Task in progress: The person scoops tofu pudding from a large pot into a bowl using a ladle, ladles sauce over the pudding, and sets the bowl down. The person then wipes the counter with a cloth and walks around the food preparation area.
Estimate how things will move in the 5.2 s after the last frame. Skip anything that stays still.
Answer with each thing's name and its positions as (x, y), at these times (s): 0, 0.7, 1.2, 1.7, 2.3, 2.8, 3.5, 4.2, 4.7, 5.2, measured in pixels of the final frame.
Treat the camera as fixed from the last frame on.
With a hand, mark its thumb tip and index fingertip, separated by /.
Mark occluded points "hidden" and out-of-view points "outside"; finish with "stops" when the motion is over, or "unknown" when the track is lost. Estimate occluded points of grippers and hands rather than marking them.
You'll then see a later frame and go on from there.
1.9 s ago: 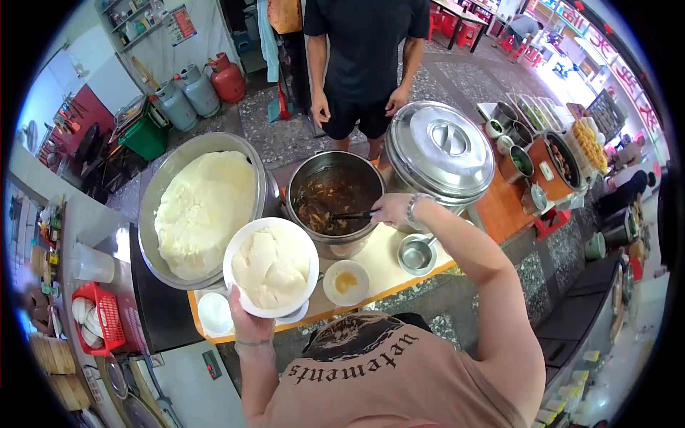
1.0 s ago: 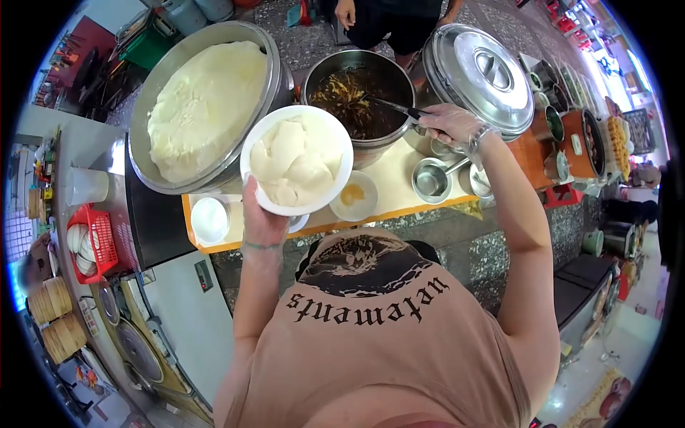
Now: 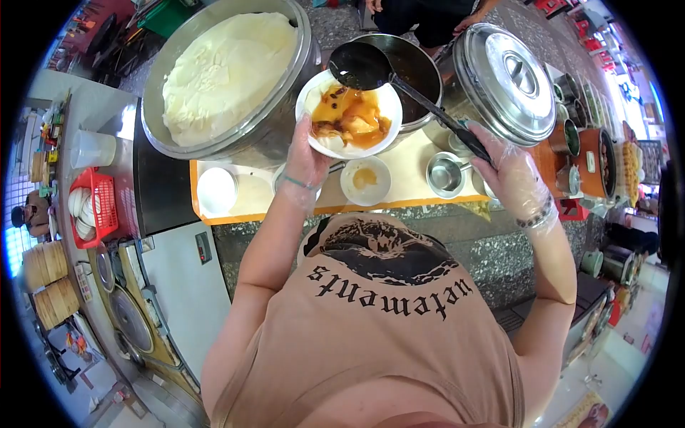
white bowl of tofu pudding: (349, 114) (340, 112) (363, 131) (452, 151) (559, 167) (555, 144) (541, 137) (541, 137) (541, 137) hidden
black ladle: (398, 83) (459, 148) (398, 181) (390, 179) (381, 177) stops
left hand: (307, 113)/(326, 102) (294, 108)/(316, 96) (327, 127)/(341, 111) (436, 142)/(440, 132) (549, 144)/(545, 148) (551, 125)/(552, 131) (547, 127)/(536, 126) (582, 136)/(579, 120) (509, 171)/(507, 161) (384, 272)/(378, 258)
right hand: (479, 161)/(475, 125) (509, 219)/(506, 203) (428, 188)/(430, 190) (457, 155)/(452, 153) (596, 181)/(578, 164) (574, 151)/(564, 142) (583, 144)/(580, 141) (576, 161)/(572, 158) (525, 177)/(518, 173) (409, 263)/(400, 258)

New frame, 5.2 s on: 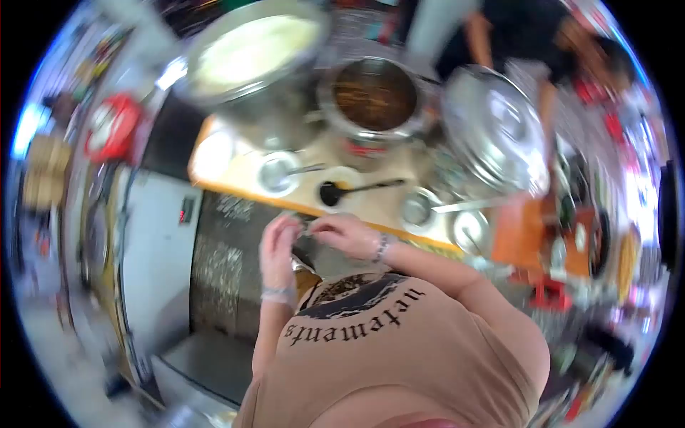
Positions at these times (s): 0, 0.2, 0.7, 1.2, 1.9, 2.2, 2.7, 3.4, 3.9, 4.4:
round steel pot lid: (98, 184) (98, 184) (98, 184) (93, 184) (75, 194) (108, 198) (277, 140) (379, 89) (378, 91) (383, 95)
left hand: (289, 230)/(290, 217) (193, 265)/(192, 252) (110, 254)/(112, 248) (82, 239)/(85, 236) (86, 207)/(92, 202) (122, 192)/(131, 192) (267, 122)/(277, 120) (395, 95)/(389, 87) (390, 95)/(383, 88) (393, 89)/(384, 82)
right hand: (320, 237)/(315, 233) (216, 258)/(215, 256) (114, 224)/(116, 225) (102, 189)/(104, 188) (95, 204)/(96, 200) (126, 230)/(135, 217) (267, 232)/(297, 219) (370, 119)/(405, 106) (364, 121)/(402, 106) (367, 128)/(403, 111)

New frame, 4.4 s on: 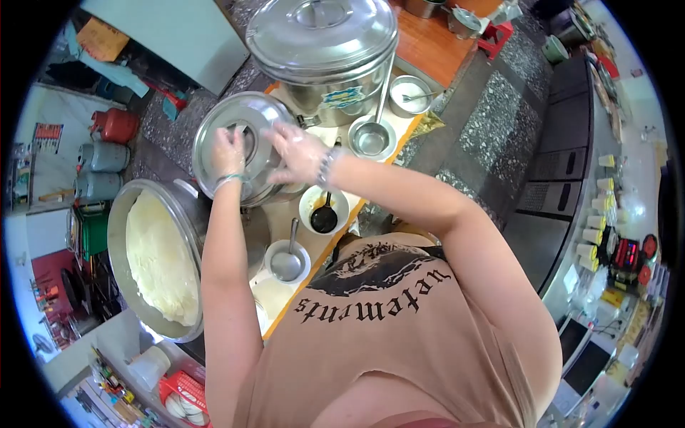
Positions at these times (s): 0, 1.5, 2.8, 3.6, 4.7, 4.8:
gray and yellow cloth: hidden hidden (240, 423) (328, 421) (515, 71) (471, 51)
left hand: (239, 130)/(228, 136) (491, 187)/(485, 187) outside (323, 423)/(313, 414) (512, 71)/(503, 65) (467, 44)/(465, 42)
right hand: (277, 179)/(271, 132) (509, 172)/(513, 178) (243, 424)/(237, 424) outside/(326, 425) (523, 88)/(518, 67) (519, 75)/(511, 57)

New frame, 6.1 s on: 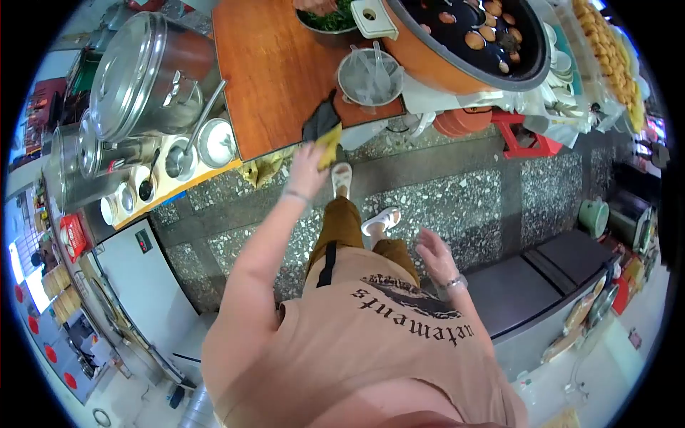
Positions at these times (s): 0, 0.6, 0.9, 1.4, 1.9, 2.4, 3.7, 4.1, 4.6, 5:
gray and yellow cloth: (323, 129) (263, 137) (324, 126) (249, 255) (183, 251) (168, 231) (81, 240) (80, 229) (80, 229) hidden
left hand: (325, 171)/(324, 148) (274, 151)/(259, 132) (315, 155)/(315, 137) (204, 268)/(212, 258) (140, 261)/(147, 255) (116, 253)/(121, 249) (71, 270)/(66, 266) (75, 248)/(71, 242) (83, 277)/(81, 270) (112, 341)/(125, 345)
right hand: (418, 248)/(421, 232) (375, 214)/(377, 202) (356, 215)/(359, 205) (250, 239)/(251, 226) (286, 62)/(303, 49) (119, 237)/(117, 214) (62, 253)/(60, 250) (72, 249)/(68, 239) (83, 281)/(85, 276) (120, 339)/(118, 330)

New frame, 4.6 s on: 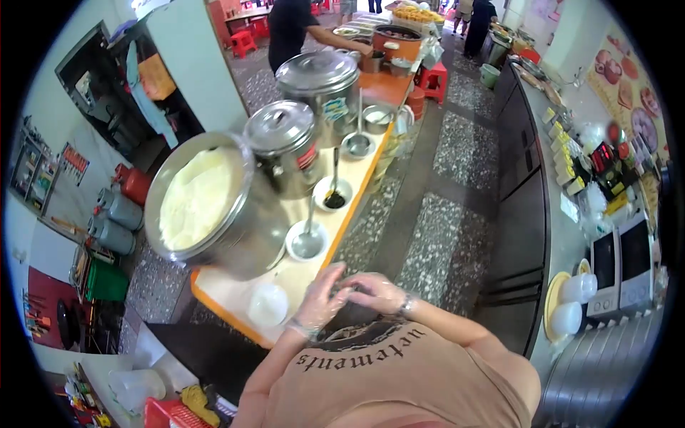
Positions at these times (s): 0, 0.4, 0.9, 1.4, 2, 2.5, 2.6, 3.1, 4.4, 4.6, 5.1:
left hand: (345, 290)/(339, 266) (497, 163)/(504, 178) (503, 95)/(503, 103) (509, 74)/(507, 77) (472, 18)/(477, 20) (470, 13)/(474, 14) (471, 12)/(474, 13) (462, 9)/(465, 9) (468, 21)/(461, 21) (463, 25)/(456, 24) (468, 21)/(463, 20)
right hand: (352, 294)/(347, 288) (497, 178)/(484, 186) (515, 77)/(505, 75) unknown

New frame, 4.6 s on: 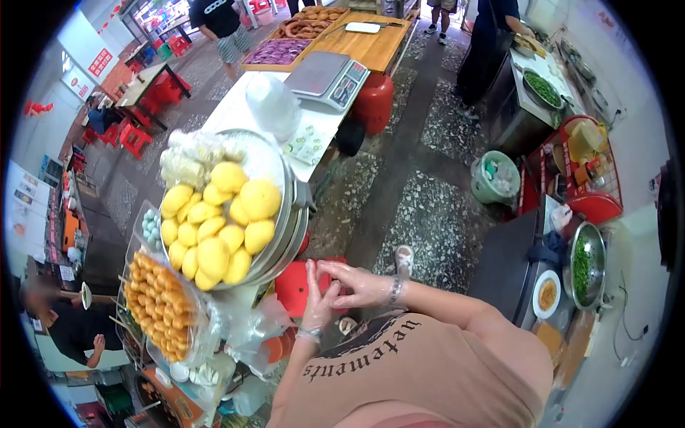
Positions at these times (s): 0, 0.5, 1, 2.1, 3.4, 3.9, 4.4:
left hand: (339, 285)/(314, 262) (438, 110)/(423, 98) (402, 37)/(396, 41) (397, 1)/(397, 4) (361, 124)/(351, 131) (357, 283)/(350, 274) (310, 347)/(308, 338)
right hand: (335, 304)/(323, 264) (451, 117)/(443, 114) (449, 42)/(446, 42) (396, 4)/(395, 10) (323, 98)/(325, 128) (409, 344)/(432, 375) (334, 417)/outside

